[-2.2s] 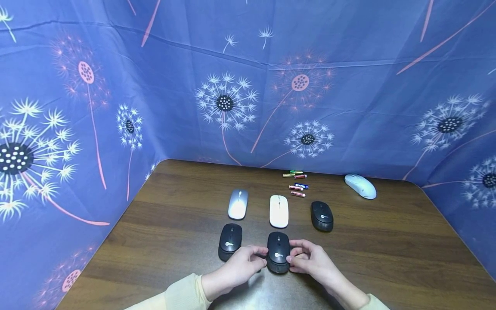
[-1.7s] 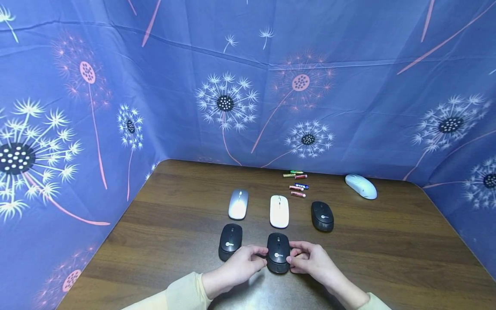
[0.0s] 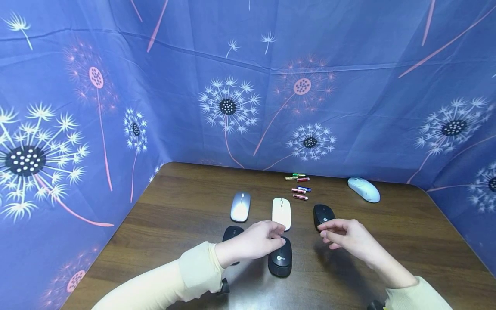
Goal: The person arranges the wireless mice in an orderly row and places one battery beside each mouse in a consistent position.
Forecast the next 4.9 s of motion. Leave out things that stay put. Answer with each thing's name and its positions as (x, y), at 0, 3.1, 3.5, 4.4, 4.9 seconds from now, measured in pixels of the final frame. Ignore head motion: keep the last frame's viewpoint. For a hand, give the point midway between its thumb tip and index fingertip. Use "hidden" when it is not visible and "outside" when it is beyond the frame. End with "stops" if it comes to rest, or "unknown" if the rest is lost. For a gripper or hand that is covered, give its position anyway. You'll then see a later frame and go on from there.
pale blue wireless mouse: (364, 189) (360, 186) (360, 187) (355, 193) (354, 192)
right hand: (325, 233) (368, 186) (370, 187) (363, 192) (362, 190)

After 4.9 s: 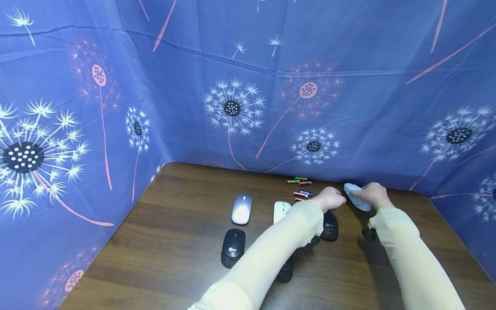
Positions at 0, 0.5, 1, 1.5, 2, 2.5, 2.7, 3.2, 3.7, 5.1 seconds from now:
pale blue wireless mouse: (357, 197) (356, 195) (353, 195) (349, 196) (349, 199) (350, 201) (349, 204) (350, 213) (348, 230) (339, 264)
right hand: (365, 195) (362, 193) (360, 190) (357, 191) (359, 191) (361, 192) (363, 193) (367, 204) (365, 221) (356, 258)

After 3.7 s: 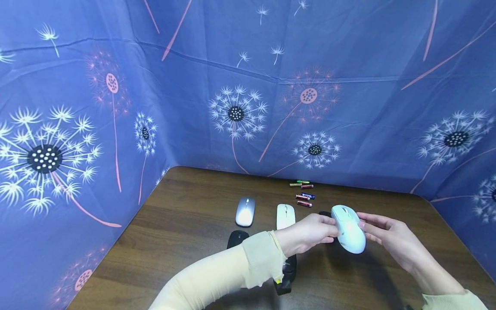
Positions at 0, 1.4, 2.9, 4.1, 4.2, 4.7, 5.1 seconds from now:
pale blue wireless mouse: (349, 229) (340, 263) (338, 269) stops
left hand: (346, 231) (341, 268) (340, 274) (334, 270) (330, 267) (309, 243) (299, 215)
right hand: (365, 221) (357, 257) (354, 264) (359, 253) (359, 249) (347, 227) (340, 204)

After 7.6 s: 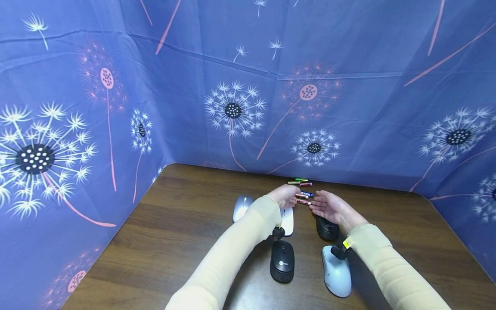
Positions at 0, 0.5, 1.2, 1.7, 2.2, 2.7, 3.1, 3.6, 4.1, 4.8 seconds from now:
red battery: (303, 202) (302, 202) (298, 197) (296, 196) (293, 193) (286, 192) (279, 189) (265, 192) (250, 196) (234, 200)
left hand: (307, 196) (305, 193) (297, 193) (298, 194) (294, 192) (288, 190) (279, 189) (265, 193) (249, 197) (234, 205)
right hand: (322, 198) (321, 196) (314, 196) (313, 194) (310, 189) (303, 186) (296, 184) (280, 186) (263, 190) (243, 190)

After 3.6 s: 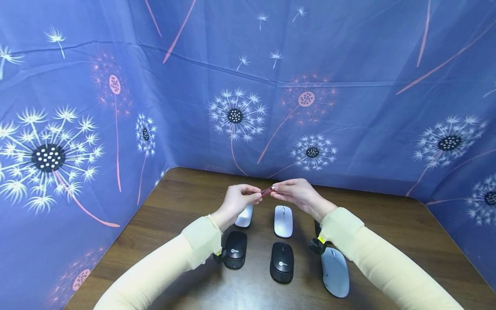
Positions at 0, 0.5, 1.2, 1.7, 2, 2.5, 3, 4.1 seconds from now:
red battery: (267, 191) (251, 196) (236, 200) (229, 200) (229, 201) (228, 203) (229, 207) (230, 207)
left hand: (266, 194) (250, 198) (236, 206) (228, 206) (229, 208) (228, 210) (230, 213) (230, 215)
right hand: (280, 188) (264, 191) (245, 191) (238, 193) (236, 195) (234, 198) (233, 201) (234, 203)

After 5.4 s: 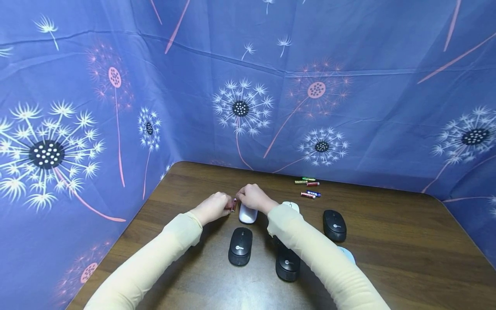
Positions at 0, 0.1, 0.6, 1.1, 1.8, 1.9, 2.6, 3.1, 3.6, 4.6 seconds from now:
left hand: (231, 213) (231, 213) (239, 207) (252, 199) (272, 189) (275, 187) (288, 182) (293, 181) (296, 185) (307, 189)
right hand: (241, 197) (242, 196) (248, 196) (267, 196) (299, 191) (303, 190) (321, 188) (327, 189) (326, 191) (325, 193)

